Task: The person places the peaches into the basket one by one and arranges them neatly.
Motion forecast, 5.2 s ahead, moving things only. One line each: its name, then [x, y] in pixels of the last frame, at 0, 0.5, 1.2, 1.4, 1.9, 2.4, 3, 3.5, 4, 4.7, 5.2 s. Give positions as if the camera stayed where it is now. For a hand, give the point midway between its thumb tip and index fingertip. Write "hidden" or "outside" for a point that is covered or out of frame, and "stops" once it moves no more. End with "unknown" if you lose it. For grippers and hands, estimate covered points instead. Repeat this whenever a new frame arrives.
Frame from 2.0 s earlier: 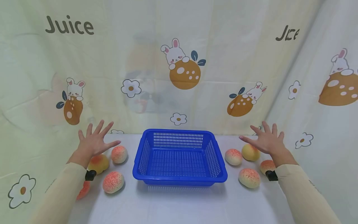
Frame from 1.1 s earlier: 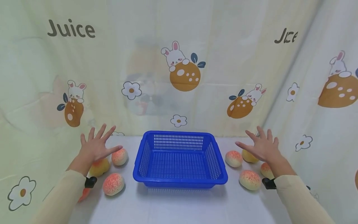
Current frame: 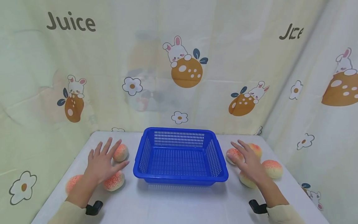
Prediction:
pink speckled cream peach: [114, 181] [114, 181] [114, 181] [114, 181] [114, 179] [114, 179] [114, 178] [114, 179] [114, 177] [115, 169] [119, 163]
left hand: [132, 149] [131, 158] [126, 167] [126, 169] [125, 171] [125, 173] [125, 173] [124, 173] [124, 172] [125, 164] [128, 157]
right hand: [234, 147] [232, 153] [230, 156] [230, 156] [228, 158] stops

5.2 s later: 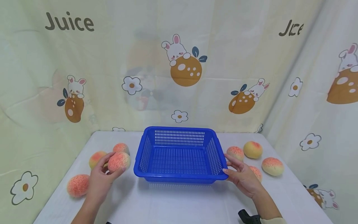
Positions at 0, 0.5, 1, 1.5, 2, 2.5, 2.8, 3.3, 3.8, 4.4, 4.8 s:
pink speckled cream peach: [119, 162] [128, 153] [139, 147] [152, 141] [163, 137] [174, 134] [179, 132] [186, 130] [191, 130] [193, 134] [195, 138]
left hand: [128, 156] [136, 147] [147, 142] [160, 137] [170, 133] [181, 130] [186, 128] [193, 127] [197, 127] [199, 131] [200, 135]

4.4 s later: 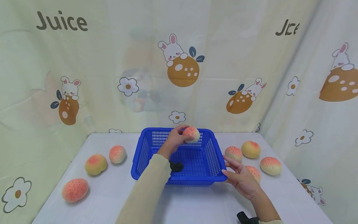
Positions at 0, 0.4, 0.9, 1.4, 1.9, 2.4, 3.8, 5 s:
pink speckled cream peach: [191, 135] [193, 139] [195, 142] [198, 145] [199, 147] stops
left hand: [197, 131] [198, 135] [201, 140] [204, 142] [203, 143] [203, 145] [202, 140] [200, 151]

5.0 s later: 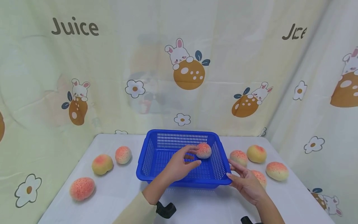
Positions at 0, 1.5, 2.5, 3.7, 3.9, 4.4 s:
left hand: [205, 153] [162, 159] [131, 161] [95, 167] [94, 170] [95, 176]

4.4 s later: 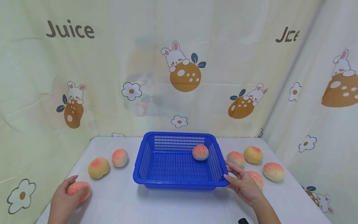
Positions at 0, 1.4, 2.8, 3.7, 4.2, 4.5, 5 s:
oval reddish-pink peach: [79, 192] [78, 192] [91, 177] [103, 168] [112, 161] [118, 158] [130, 152]
left hand: [91, 179] [90, 185] [103, 171] [113, 162] [121, 155] [127, 151] [137, 146]

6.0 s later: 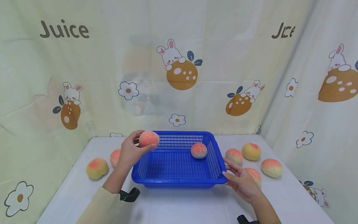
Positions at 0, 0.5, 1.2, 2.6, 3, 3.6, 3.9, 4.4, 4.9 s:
oval reddish-pink peach: [149, 140] [157, 139] [168, 137] [177, 144] [177, 146] [178, 150] stops
left hand: [157, 136] [165, 135] [176, 132] [183, 139] [183, 142] stops

